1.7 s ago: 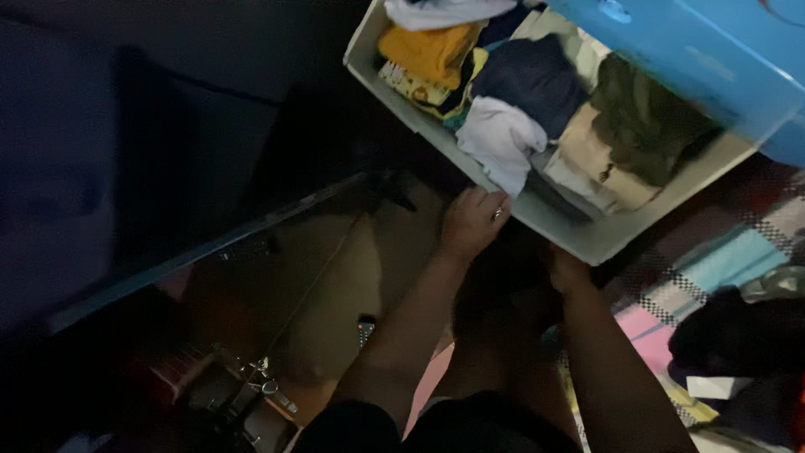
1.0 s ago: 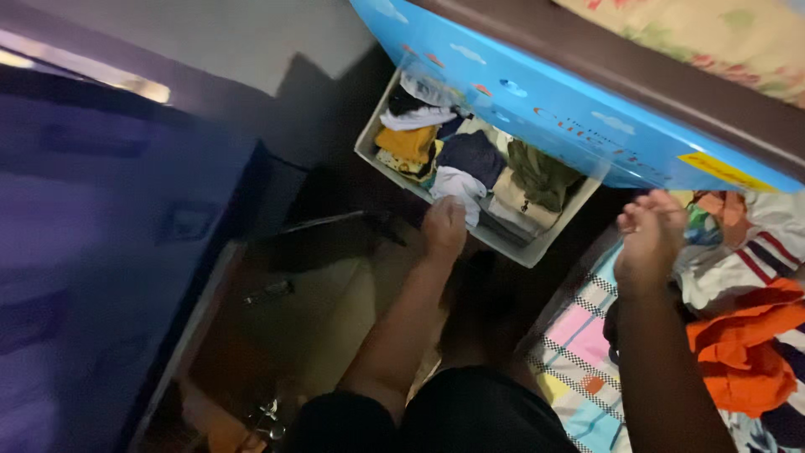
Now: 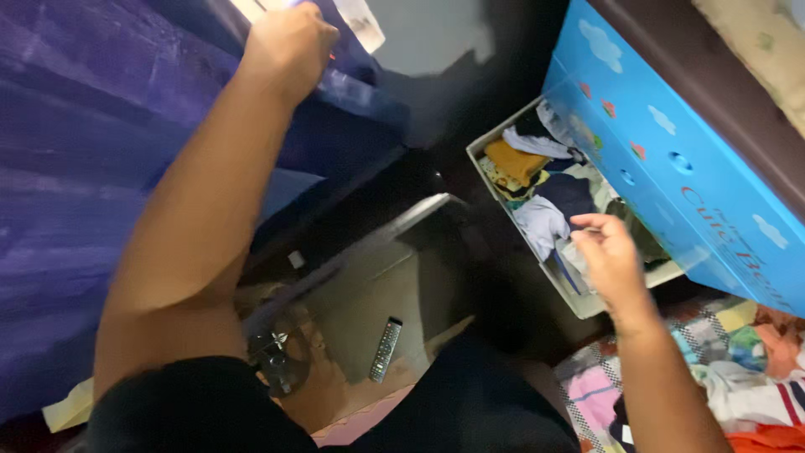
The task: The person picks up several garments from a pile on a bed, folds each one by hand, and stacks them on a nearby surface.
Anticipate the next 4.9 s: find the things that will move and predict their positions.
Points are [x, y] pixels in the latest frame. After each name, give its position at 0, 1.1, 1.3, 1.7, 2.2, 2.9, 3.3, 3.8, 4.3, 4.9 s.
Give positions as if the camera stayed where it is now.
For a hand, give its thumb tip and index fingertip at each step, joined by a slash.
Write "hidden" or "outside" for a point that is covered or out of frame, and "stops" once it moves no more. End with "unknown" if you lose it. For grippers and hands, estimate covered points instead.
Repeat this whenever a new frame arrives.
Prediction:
grey plastic drawer filled with clothes: [563, 208] [563, 208] [563, 208] [563, 208] [563, 208] [563, 208] [563, 208] [563, 208] [580, 205] [606, 188]
purple curtain: [126, 164] [212, 149] [225, 147] [216, 158] [246, 156] stops
olive green folded garment: [639, 237] [639, 237] [639, 237] [639, 237] [639, 237] [639, 237] [623, 233] [591, 255] [590, 256] hidden
pale lavender folded garment: [541, 224] [541, 224] [541, 224] [541, 224] [541, 224] [541, 224] [549, 232] [569, 196] [568, 197] hidden
left hand: [329, 30]/[329, 27] [278, 12]/[290, 3] [275, 14]/[284, 8] [237, 47]/[247, 28] unknown
right hand: [575, 236]/[575, 221] [503, 227]/[503, 216] [510, 251]/[510, 240] [563, 270]/[566, 257] [618, 298]/[623, 284] [607, 268]/[621, 251] [599, 252]/[629, 230] [568, 283]/[585, 264] [654, 290]/[680, 286] [694, 293]/[745, 294]

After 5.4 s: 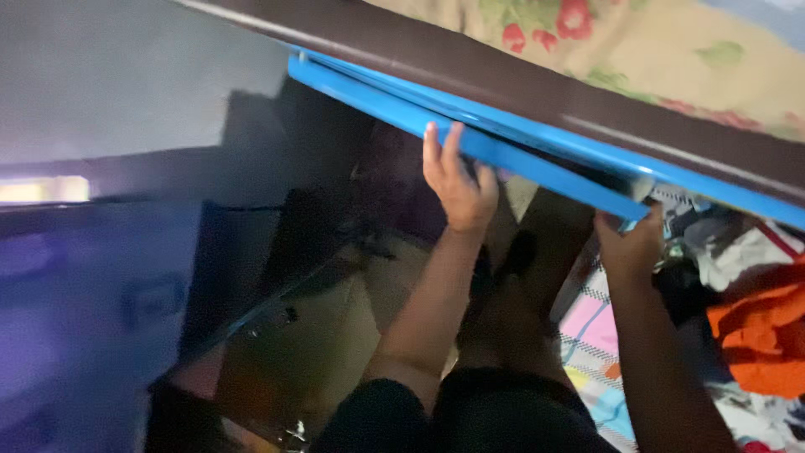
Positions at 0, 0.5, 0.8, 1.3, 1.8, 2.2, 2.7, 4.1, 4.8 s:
empty drawer with blue front: [472, 138] [445, 193] [442, 187] [517, 275] stops
orange polo shirt: [761, 342] [761, 342] [761, 342] [761, 342] [786, 343] outside outside outside [611, 264]
left hand: [470, 161]/[437, 135] [435, 271]/[442, 254] [439, 277]/[442, 258] [600, 370]/[625, 353] [615, 356]/[634, 343] [792, 405]/outside outside [510, 375]/[510, 319] [442, 346]/[461, 280]
right hand: [600, 214]/[632, 206] [548, 309]/[560, 298] [541, 310]/[556, 293] [658, 348]/[669, 336] [711, 302]/[748, 305] outside outside outside [605, 301]/[611, 289]

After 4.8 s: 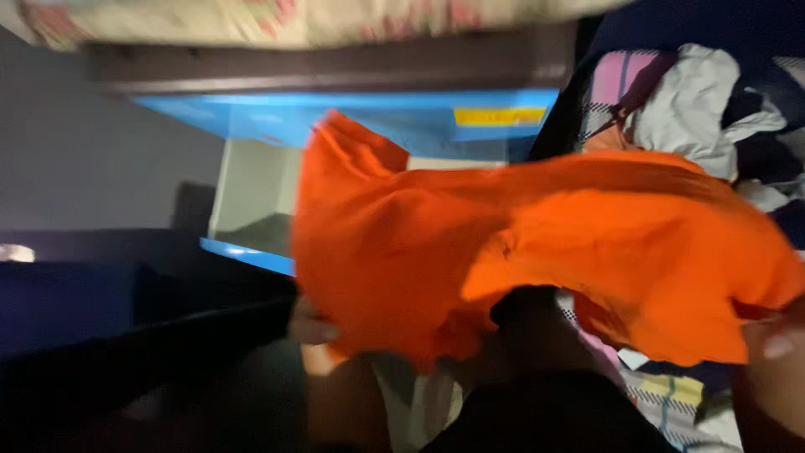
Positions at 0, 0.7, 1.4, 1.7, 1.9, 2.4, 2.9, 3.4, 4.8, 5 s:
orange polo shirt: [528, 245] [537, 395] [525, 415] [543, 434] [542, 421] [532, 400] [531, 401] [536, 394] outside outside
left hand: [350, 339]/[366, 274] [423, 439]/[404, 419] [425, 452]/[422, 434] outside outside outside [437, 445]/[430, 434] [447, 374]/[430, 361] outside outside
right hand: [576, 311]/[578, 298] [611, 336]/[599, 311] [639, 368]/[631, 353] [683, 352]/[673, 337] [689, 389]/[670, 377] [638, 355]/[638, 353] [623, 383]/[620, 352] [561, 326]/[545, 312] unknown

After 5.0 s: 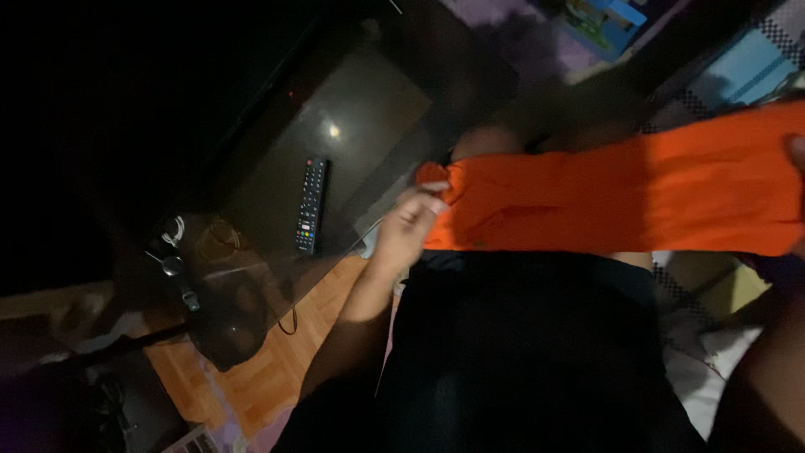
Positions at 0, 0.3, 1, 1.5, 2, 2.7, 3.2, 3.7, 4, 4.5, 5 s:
orange polo shirt: [610, 195] [468, 202] [469, 196] [475, 204] [483, 205] [418, 77] [416, 77] [413, 85] stops
left hand: [442, 210]/[448, 212] [396, 193]/[420, 176] [495, 201]/[489, 168] [445, 179]/[441, 161] [426, 189]/[420, 187] [399, 87]/[400, 75] [394, 72]/[362, 40] [439, 94]/[431, 81] outside unknown
right hand: [748, 151]/[746, 139] [525, 202]/[517, 171] [460, 205]/[466, 173] [478, 196]/[481, 166] [509, 202]/[540, 170] [449, 152]/[433, 142] [452, 143]/[436, 133] [448, 146]/[433, 135] [439, 57]/[423, 47] outside unknown

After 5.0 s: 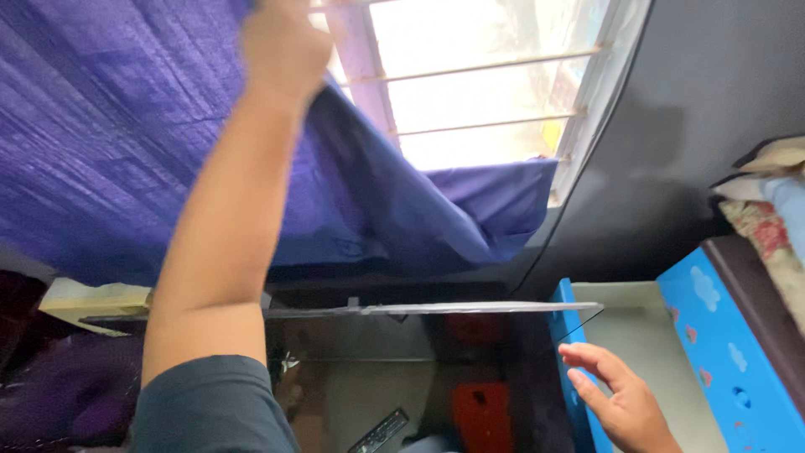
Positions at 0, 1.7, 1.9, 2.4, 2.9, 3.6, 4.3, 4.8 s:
purple curtain: [214, 145] [358, 212] stops
navy and white striped polo shirt: hidden outside outside outside outside outside [479, 433] [479, 432]
right hand: [573, 378]/[566, 353] outside outside outside outside outside outside outside

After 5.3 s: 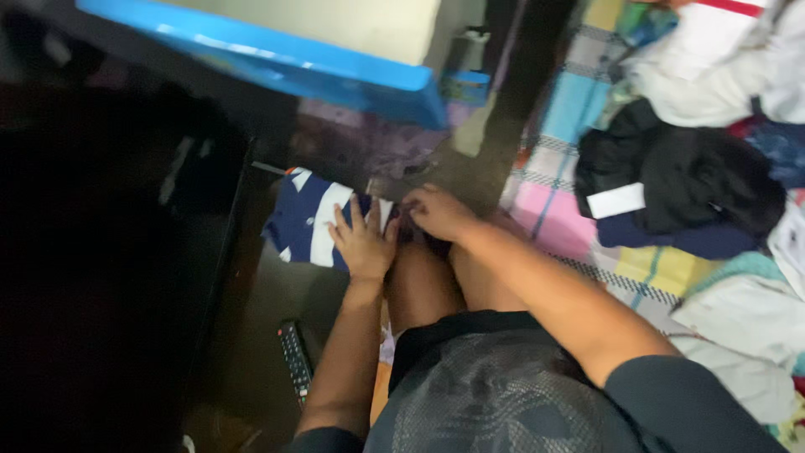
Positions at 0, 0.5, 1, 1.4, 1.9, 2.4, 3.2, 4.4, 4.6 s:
white garment with red and navy stripes: [717, 25] [717, 25] [683, 29] [518, 257] [450, 217] [548, 230] [699, 183] outside outside
left hand: [395, 224]/[375, 201] [396, 222]/[377, 199] [420, 215]/[405, 194] [549, 230]/[530, 169] [456, 226]/[462, 174] [487, 259]/[494, 227] [446, 15]/outside outside outside
right hand: [418, 212]/[413, 200] [669, 109]/[670, 107] [679, 51]/[688, 33] [578, 293]/[561, 246] [509, 281]/[521, 217] [619, 204]/[596, 162] outside/[802, 51] outside outside

